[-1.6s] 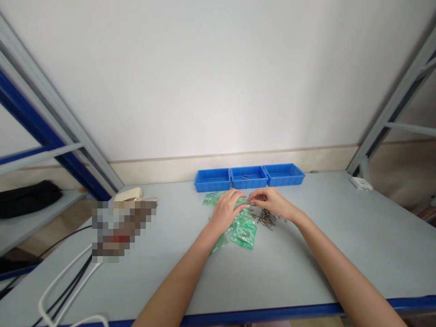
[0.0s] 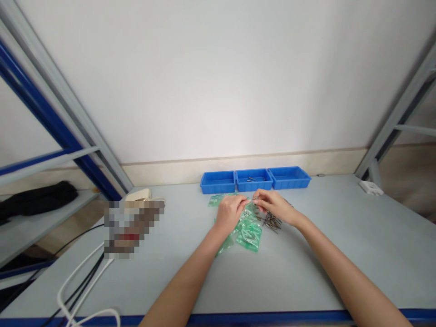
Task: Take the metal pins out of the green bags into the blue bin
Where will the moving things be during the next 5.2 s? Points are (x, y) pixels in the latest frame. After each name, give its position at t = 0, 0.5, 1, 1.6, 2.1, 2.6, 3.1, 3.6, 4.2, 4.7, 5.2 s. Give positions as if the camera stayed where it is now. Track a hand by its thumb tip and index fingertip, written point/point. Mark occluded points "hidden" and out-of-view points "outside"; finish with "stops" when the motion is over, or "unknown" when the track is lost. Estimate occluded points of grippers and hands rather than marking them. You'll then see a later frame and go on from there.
metal pin: (251, 201) (251, 199) (249, 199) (259, 162) hidden hidden hidden hidden hidden hidden hidden
left hand: (248, 201)/(247, 205) (248, 202)/(246, 204) (245, 199)/(244, 210) (237, 195)/(236, 212) (242, 198)/(239, 214) (245, 200)/(241, 214) (251, 204)/(249, 205) (248, 202)/(249, 202) stops
right hand: (253, 200)/(255, 203) (253, 197)/(258, 205) (253, 199)/(254, 201) (264, 159)/(261, 171) (262, 208)/(260, 208) (262, 205)/(261, 206) (253, 202)/(257, 201) (254, 198)/(259, 204) (254, 199)/(257, 208) (255, 200)/(259, 210) (255, 201)/(255, 210)

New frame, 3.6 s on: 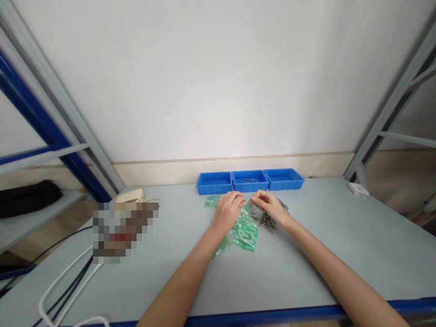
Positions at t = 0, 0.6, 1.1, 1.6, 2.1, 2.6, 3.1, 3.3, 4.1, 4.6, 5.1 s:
left hand: (245, 202)/(246, 203) (245, 201)/(243, 203) (246, 203)/(243, 205) (246, 202)/(243, 204) (242, 199)/(238, 209) (237, 196)/(234, 208) (244, 201)/(241, 203) (247, 204)/(245, 202) (252, 213)/(248, 209) (249, 207)/(247, 209) (249, 206)/(246, 207)
right hand: (251, 199)/(256, 204) (251, 199)/(254, 209) (252, 201)/(255, 210) (252, 201)/(252, 210) (252, 188)/(254, 201) (255, 208)/(254, 207) (256, 209)/(258, 210) (255, 214)/(256, 210) (257, 211)/(257, 210) (253, 204)/(253, 207) (254, 201)/(258, 210)

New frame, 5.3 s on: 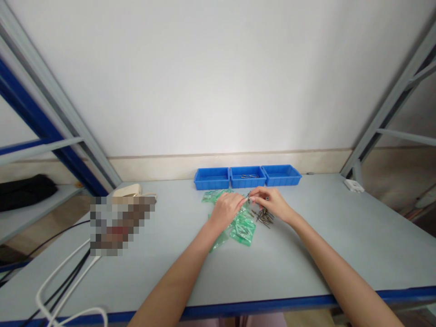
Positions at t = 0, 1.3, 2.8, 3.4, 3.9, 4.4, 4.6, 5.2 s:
metal pin: (247, 197) (256, 171) hidden hidden hidden hidden hidden hidden
metal pin: hidden hidden (247, 197) (246, 197) (247, 195) (246, 197) (250, 176) hidden
left hand: (245, 200)/(242, 204) (239, 196)/(234, 206) (243, 202)/(241, 202) (245, 202)/(241, 202) (245, 203)/(241, 202) (243, 200)/(238, 205) (236, 194)/(231, 203) (238, 196)/(233, 205)
right hand: (250, 198)/(250, 200) (249, 163)/(254, 177) (248, 197)/(251, 203) (249, 195)/(255, 205) (248, 195)/(255, 204) (249, 196)/(253, 206) (253, 163)/(252, 180) (256, 214)/(257, 212)

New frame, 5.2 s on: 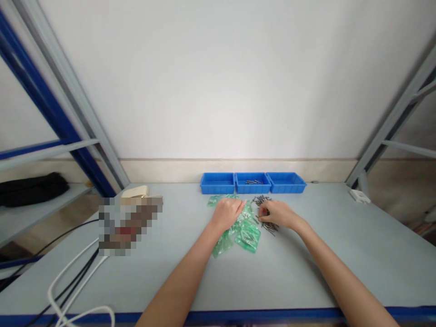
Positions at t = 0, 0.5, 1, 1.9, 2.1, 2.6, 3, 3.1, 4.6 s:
left hand: (245, 202)/(239, 210) (251, 208)/(246, 208) (249, 205)/(246, 207) (249, 204)/(244, 209) (248, 204)/(244, 209) (251, 205)/(247, 207) (246, 202)/(240, 213) (244, 200)/(239, 212) (250, 206)/(246, 209)
right hand: (261, 220)/(262, 218) (259, 203)/(259, 201) (254, 201)/(257, 209) (255, 203)/(256, 206) (254, 205)/(255, 206) (256, 201)/(255, 204) (256, 197)/(259, 209) (257, 189)/(259, 202) (256, 204)/(255, 210)

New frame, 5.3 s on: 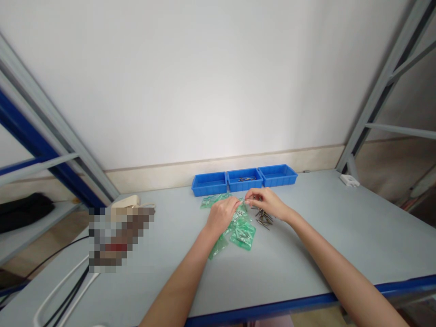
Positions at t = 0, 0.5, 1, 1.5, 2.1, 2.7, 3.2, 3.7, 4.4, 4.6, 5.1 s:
metal pin: (243, 201) (251, 166) hidden hidden hidden hidden hidden hidden hidden hidden hidden
green plastic bag: (218, 247) (216, 249) (210, 253) (209, 253) (203, 262) (207, 263) stops
heap of green plastic bags: (227, 215) (225, 212) (214, 215) (212, 216) (208, 218) stops
left hand: (240, 203)/(236, 207) (246, 218)/(243, 199) (234, 208)/(233, 202) (230, 213)/(231, 199) (224, 211)/(225, 199) (238, 205)/(239, 202) (235, 200)/(235, 206) (235, 198)/(234, 204) (234, 197)/(233, 206) (234, 196)/(230, 208) (230, 193)/(228, 213)
right hand: (245, 201)/(247, 203) (255, 164)/(252, 176) (245, 207)/(246, 206) (244, 208)/(241, 208) (252, 205)/(248, 207) (240, 196)/(236, 198) (238, 200)/(235, 200) (240, 198)/(244, 208) (241, 196)/(244, 205) (240, 201)/(239, 201) (241, 197)/(243, 203)

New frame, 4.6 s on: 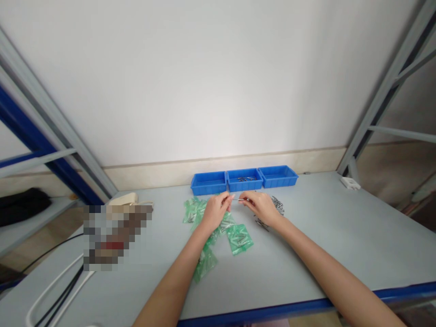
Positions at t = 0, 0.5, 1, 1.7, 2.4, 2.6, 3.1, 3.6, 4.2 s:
metal pin: (236, 199) (235, 197) (241, 181) hidden hidden hidden hidden hidden hidden
left hand: (233, 196)/(229, 208) (230, 193)/(227, 213) (227, 192)/(228, 210) (234, 200)/(232, 207) (240, 207)/(238, 203) (237, 203)/(234, 206) stops
right hand: (240, 201)/(239, 201) (241, 197)/(242, 204) (243, 181)/(245, 186) (245, 204)/(245, 205) (241, 200)/(243, 195) (240, 201)/(241, 197) (242, 196)/(246, 205) (242, 196)/(247, 206) (242, 199)/(244, 208)

